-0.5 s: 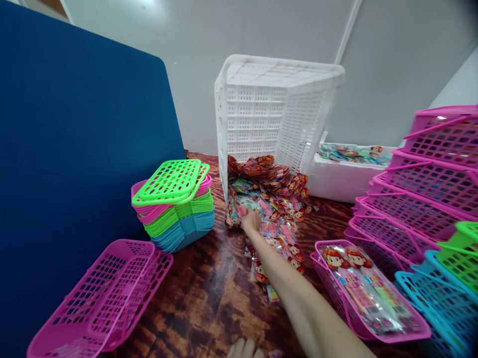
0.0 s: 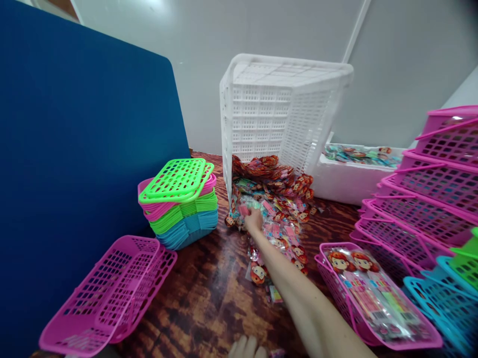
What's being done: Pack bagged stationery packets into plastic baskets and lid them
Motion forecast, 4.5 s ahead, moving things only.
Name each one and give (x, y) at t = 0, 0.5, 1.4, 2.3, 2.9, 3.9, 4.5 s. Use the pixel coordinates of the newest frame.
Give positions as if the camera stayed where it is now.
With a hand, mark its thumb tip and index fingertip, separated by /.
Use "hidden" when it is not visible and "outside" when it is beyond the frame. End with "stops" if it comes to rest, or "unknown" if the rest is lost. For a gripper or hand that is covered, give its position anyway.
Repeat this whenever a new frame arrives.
stack of bagged stationery packets: (275, 354) (275, 354) (275, 354) outside (381, 324) (366, 298) (356, 303)
bagged pink stationery packet with cartoon girl: (246, 210) (288, 217) (320, 349) outside hidden hidden hidden
right hand: (246, 212)/(245, 211) (289, 219)/(285, 218) (318, 325)/(312, 316) outside/(280, 345) (393, 331)/(382, 289) (378, 290)/(366, 275) (360, 289)/(351, 264)

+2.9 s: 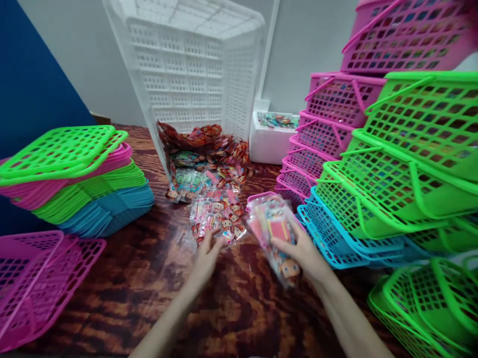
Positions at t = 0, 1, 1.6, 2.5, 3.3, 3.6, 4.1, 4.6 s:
stack of bagged stationery packets: (276, 239) (275, 226) (270, 231) (274, 230) (276, 230) (270, 229) (275, 227) (277, 231)
pink plastic basket: (265, 211) (265, 211) (265, 211) (265, 211) (276, 237) (271, 234) stops
left hand: (224, 234)/(221, 229) (258, 216)/(253, 205) (252, 213)/(254, 208) (273, 240)/(271, 216) (265, 241)/(265, 225) (265, 245)/(268, 244) (268, 220)/(269, 221) (278, 228)/(270, 212)
right hand: (270, 238)/(273, 216) (272, 218)/(271, 211) (266, 221)/(264, 206) (277, 220)/(274, 208) (290, 224)/(286, 214) (287, 230)/(281, 217) (285, 232)/(282, 214) (281, 220)/(277, 208)

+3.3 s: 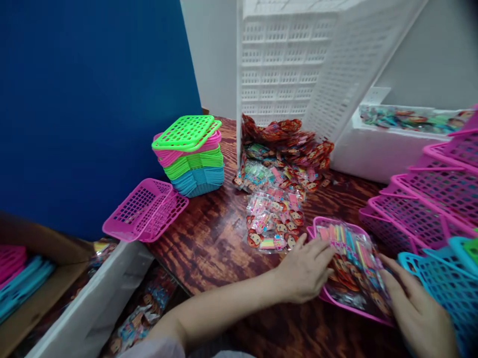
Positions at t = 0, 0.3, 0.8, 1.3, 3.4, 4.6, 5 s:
stack of bagged stationery packets: (351, 265) (344, 258) (358, 261) (356, 267) (335, 261) stops
pink plastic basket: (351, 274) (348, 265) (339, 269) stops
pink perforated basket lid: (138, 208) (138, 208) (138, 208) (138, 208) (132, 208) (233, 258) (310, 242)
left hand: (334, 271)/(338, 251) (331, 275)/(335, 275) (346, 247)/(345, 249) (356, 264)/(348, 238) (141, 229)/(143, 234) (209, 268)/(214, 249) (301, 205)/(295, 199)
right hand: (381, 269)/(375, 251) (372, 274)/(364, 252) (370, 275)/(371, 249) (365, 256)/(360, 238) (230, 278)/(219, 268) (217, 298)/(219, 285) (376, 228)/(363, 220)

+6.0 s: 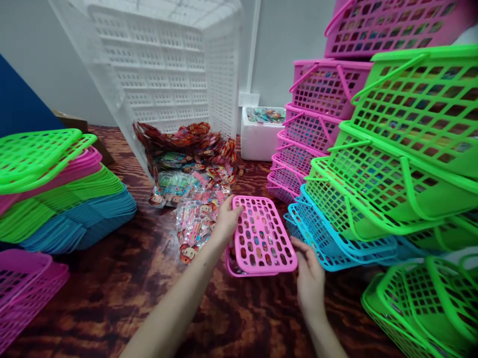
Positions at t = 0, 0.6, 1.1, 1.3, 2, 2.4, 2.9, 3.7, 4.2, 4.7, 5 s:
pink plastic basket: (255, 249) (255, 249) (251, 245) (248, 245) (239, 239) (239, 239) (239, 239) (242, 245) (243, 243) (246, 241) (247, 243)
pink perforated basket lid: (262, 235) (256, 230) (257, 236) (254, 235) (268, 226) (260, 228) (259, 231) (253, 239) stops
left hand: (245, 207)/(243, 196) (231, 208)/(234, 200) (232, 229)/(232, 219) (231, 226)/(237, 219) (282, 263)/(285, 242) (273, 257)/(277, 237) (267, 234)/(265, 220) (227, 213)/(230, 209) (227, 213)/(231, 202) (229, 212)/(233, 206) (237, 200)/(236, 204)
right hand: (297, 250)/(293, 241) (265, 211)/(259, 201) (267, 216)/(259, 201) (265, 219)/(259, 201) (269, 215)/(261, 202) (270, 215)/(263, 200) (257, 209)/(258, 201) (254, 212)/(259, 202) (263, 211)/(260, 203) (261, 207)/(258, 206) (257, 199)/(254, 210)

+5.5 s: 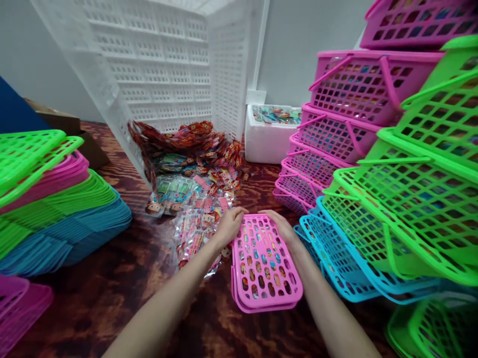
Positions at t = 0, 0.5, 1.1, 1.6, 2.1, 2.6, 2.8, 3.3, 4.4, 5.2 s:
pink plastic basket: (263, 270) (264, 275) (268, 280) (268, 280) (267, 282) (266, 282) (266, 282) (266, 278) (260, 279) (258, 279)
pink perforated basket lid: (265, 262) (264, 268) (267, 270) (268, 271) (268, 274) (268, 274) (266, 273) (265, 269) (260, 272) (260, 272)
left hand: (242, 212)/(248, 217) (248, 220)/(250, 222) (287, 356)/(292, 286) (279, 332)/(292, 285) (280, 328)/(293, 280) (273, 329)/(291, 284) (271, 328)/(290, 285) (291, 344)/(289, 281) (234, 277)/(226, 255) (236, 222)/(238, 227)
right hand: (265, 212)/(261, 215) (268, 219)/(264, 223) (272, 223)/(267, 226) (282, 222)/(272, 226) (283, 319)/(286, 288) (318, 325)/(302, 312) (305, 279)/(300, 263) (274, 222)/(270, 228) (245, 221)/(246, 227) (244, 219)/(246, 226)

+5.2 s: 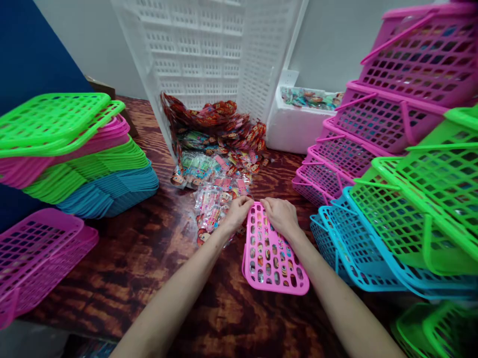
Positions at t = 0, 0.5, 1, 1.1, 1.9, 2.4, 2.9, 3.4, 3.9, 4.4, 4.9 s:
pink plastic basket: (271, 255) (273, 250) (274, 252) (275, 253) (274, 256) (261, 294) (257, 305) (261, 306) (260, 304) (263, 292) (261, 284)
pink perforated basket lid: (273, 249) (274, 244) (276, 245) (275, 245) (275, 250) (262, 289) (258, 299) (261, 299) (261, 297) (263, 283) (263, 274)
left hand: (254, 201)/(255, 207) (256, 201)/(257, 204) (253, 203)/(258, 203) (253, 203)/(257, 203) (295, 211)/(294, 213) (262, 226)/(256, 232) (252, 235)/(258, 239) (286, 292)/(296, 269) (285, 287)/(291, 267) (284, 263)/(282, 241) (275, 250)/(274, 237)
right hand: (263, 199)/(263, 208) (263, 201)/(262, 203) (301, 257)/(290, 249) (305, 261)/(293, 252) (309, 260)/(294, 255) (293, 263)/(278, 260) (292, 267)/(280, 264) (314, 290)/(310, 304) (315, 294)/(302, 283) (299, 343)/(293, 315) (299, 319)/(292, 303)

